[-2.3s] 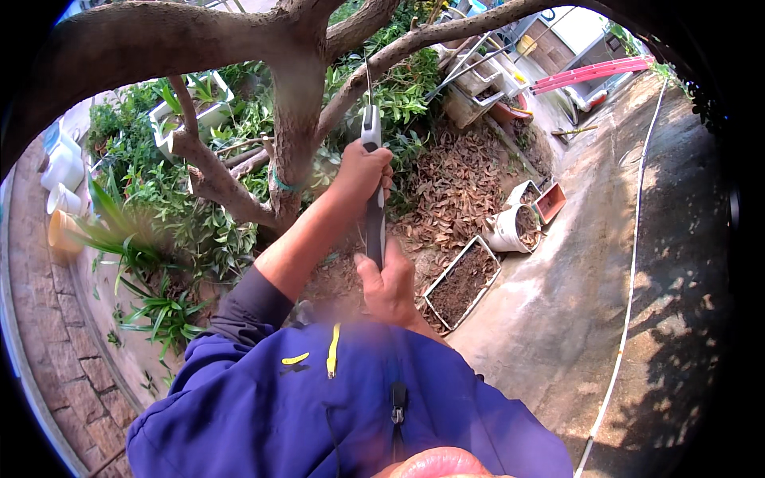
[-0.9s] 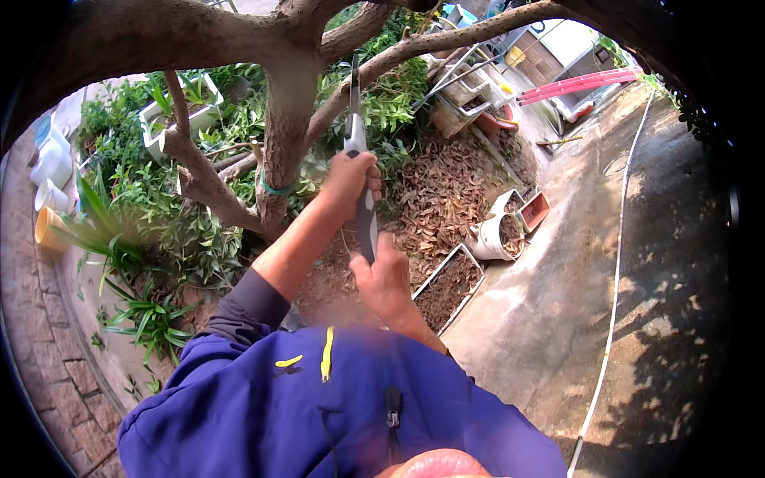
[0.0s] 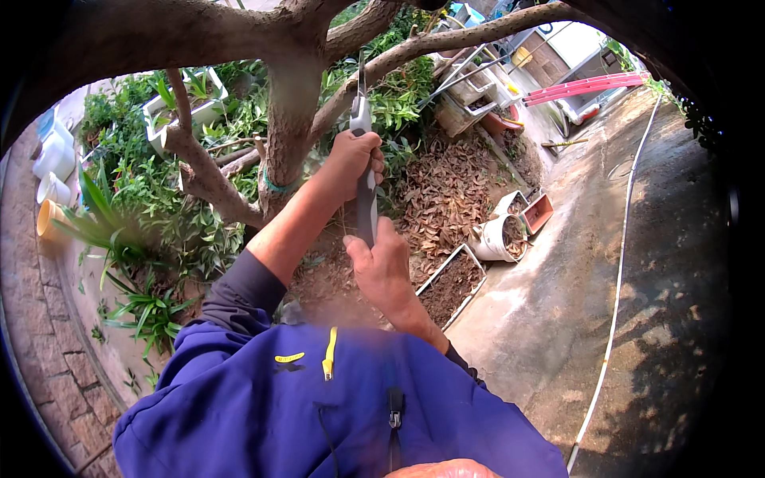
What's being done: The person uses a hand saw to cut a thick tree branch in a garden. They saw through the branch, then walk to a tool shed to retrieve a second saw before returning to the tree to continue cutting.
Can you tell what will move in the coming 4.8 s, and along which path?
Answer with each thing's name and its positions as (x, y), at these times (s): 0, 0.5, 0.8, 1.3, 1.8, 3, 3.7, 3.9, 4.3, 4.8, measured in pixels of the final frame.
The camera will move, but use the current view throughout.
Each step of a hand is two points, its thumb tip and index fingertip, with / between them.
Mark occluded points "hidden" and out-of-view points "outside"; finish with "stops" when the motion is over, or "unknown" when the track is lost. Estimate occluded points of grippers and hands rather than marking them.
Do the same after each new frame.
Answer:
hand saw with grey and white handle: (361, 131) (363, 139) (362, 129) (362, 125) (363, 107) (373, 137) (364, 126) (374, 146) stops
left hand: (381, 146)/(377, 151) (381, 148)/(376, 155) (385, 136)/(378, 146) (362, 109)/(359, 103) (358, 87)/(362, 87) (369, 129)/(359, 117) (364, 124)/(356, 112) (371, 144)/(361, 128) (370, 155)/(360, 136) (371, 147)/(360, 130)
right hand: (350, 245)/(371, 243) (355, 252)/(371, 236) (361, 248)/(383, 216) (368, 235)/(387, 198) (351, 200)/(373, 169) (367, 260)/(388, 218) (365, 246)/(384, 206) (373, 270)/(392, 230) stops

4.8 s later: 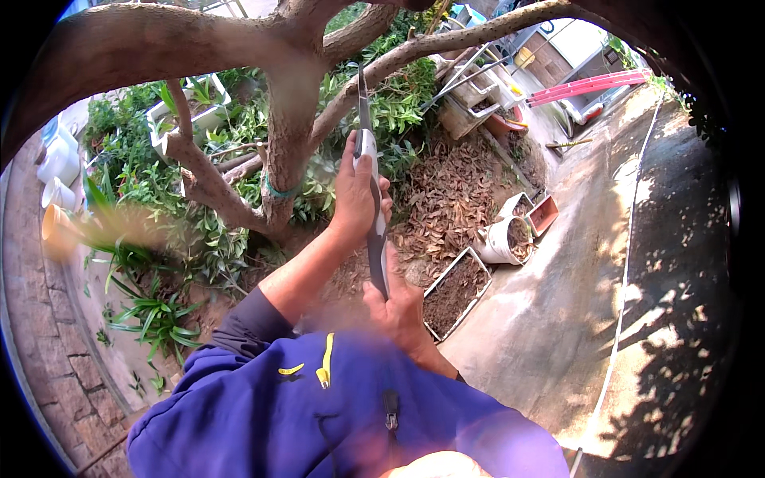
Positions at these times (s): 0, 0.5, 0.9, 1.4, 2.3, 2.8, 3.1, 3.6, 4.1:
hand saw with grey and white handle: (368, 153) (366, 145) (368, 152) (365, 131) (353, 112) (352, 97) (359, 117) (357, 134) (356, 132)
left hand: (363, 149)/(352, 132) (361, 146)/(352, 129) (361, 152)/(352, 135) (362, 126)/(355, 114) (350, 100)/(350, 93) (347, 87)/(348, 85) (349, 103)/(359, 112) (349, 123)/(360, 130) (349, 116)/(360, 125)
right hand: (367, 279)/(389, 236) (367, 268)/(388, 225) (368, 276)/(390, 233) (361, 260)/(385, 213) (349, 223)/(370, 178) (346, 199)/(365, 159) (349, 237)/(373, 187) (349, 265)/(372, 215) (348, 254)/(373, 205)

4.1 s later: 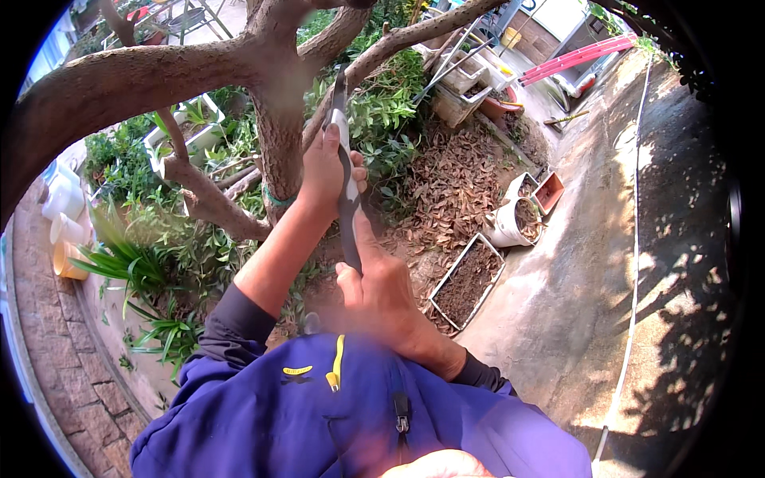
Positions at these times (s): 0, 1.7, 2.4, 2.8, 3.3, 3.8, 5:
hand saw with grey and white handle: (342, 133) (340, 89) (344, 117) (341, 98) (338, 99) (346, 117) (363, 138)
left hand: (334, 118)/(347, 125) (332, 83)/(341, 89) (332, 110)/(344, 116) (328, 91)/(338, 100) (325, 90)/(337, 98) (330, 104)/(343, 119) (349, 127)/(358, 137)
right hand: (347, 253)/(366, 202) (337, 182)/(352, 147) (356, 234)/(371, 182) (348, 192)/(361, 152) (337, 193)/(356, 148) (353, 234)/(368, 182) (370, 275)/(387, 223)

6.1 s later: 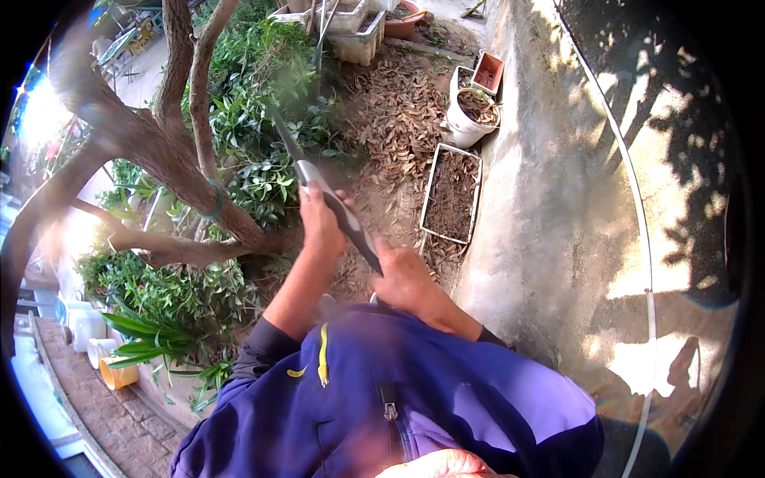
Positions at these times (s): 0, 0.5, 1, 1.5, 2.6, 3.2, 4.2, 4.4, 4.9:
hand saw with grey and white handle: (312, 179) (470, 194) (459, 185) (450, 155) (464, 65) (462, 22) outside outside outside
left hand: (309, 180)/(324, 181) (323, 80)/(292, 60) (270, 75)/(253, 59) (342, 138)/(337, 136) (324, 131)/(320, 131) (376, 19)/(374, 24) outside outside outside
right hand: (375, 271)/(375, 237) (462, 263)/(470, 266) (450, 241)/(455, 243) (437, 191)/(443, 194) (462, 78)/(467, 81) (453, 29)/(455, 29) outside outside outside

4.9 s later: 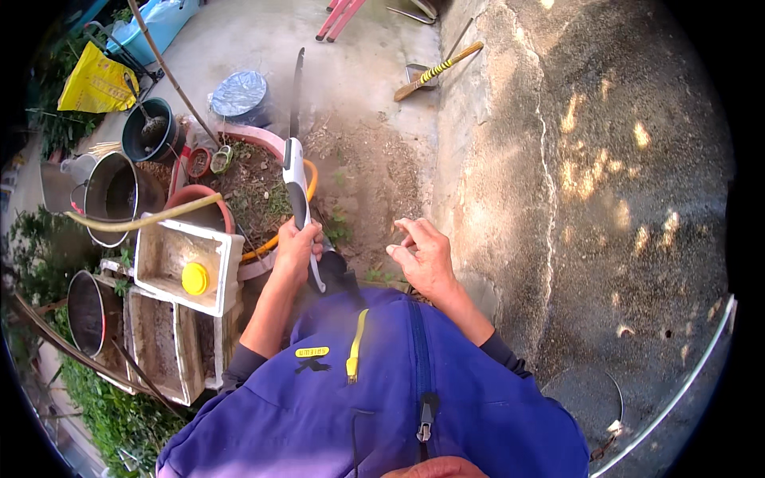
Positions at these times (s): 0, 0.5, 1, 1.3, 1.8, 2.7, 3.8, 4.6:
hand saw with grey and white handle: (294, 164) (295, 92) (316, 56) (326, 50) (306, 20) (206, 13) (110, 78) (42, 139)
left hand: (319, 225)/(315, 227) (307, 130)/(302, 137) (345, 77)/(341, 80) (357, 64)/(355, 66) (337, 32)/(336, 36) (233, 12)/(233, 15) (123, 64)/(125, 70) (48, 129)/(49, 133)
right hand: (393, 249)/(398, 225) (437, 160)/(439, 151) (440, 101)/(437, 100) (444, 60)/(440, 60) (410, 36)/(406, 36) outside (139, 36)/(138, 38) (58, 108)/(58, 111)

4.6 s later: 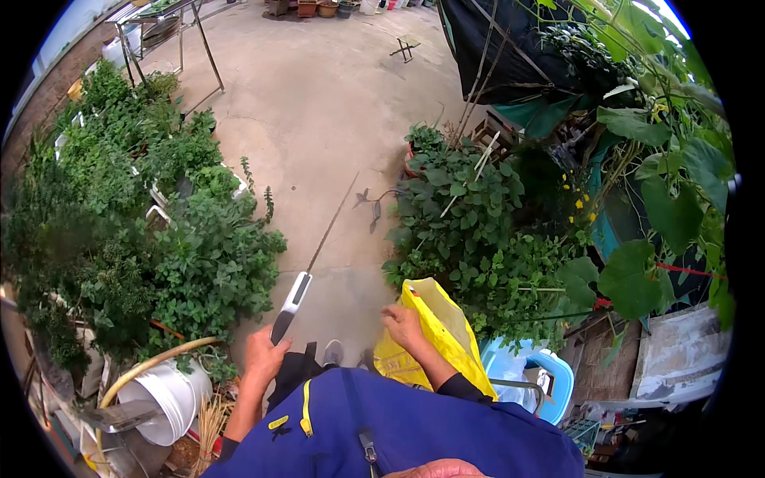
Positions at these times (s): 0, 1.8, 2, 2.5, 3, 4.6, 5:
hand saw with grey and white handle: (298, 290) (321, 16) (338, 6) (370, 3) (404, 9) (539, 77) (562, 98)
left hand: (291, 340)/(282, 340) (312, 19)/(306, 20) (326, 7)/(321, 6) (360, 2)/(356, 1) (394, 6)/(391, 4) (530, 69)/(529, 69) (556, 91)/(554, 91)
right hand: (385, 320)/(383, 311) (371, 90)/(372, 93) (364, 86)/(364, 90) (386, 51)/(385, 53) (410, 48)/(410, 50) (500, 89)/(499, 91) (530, 116)/(529, 116)

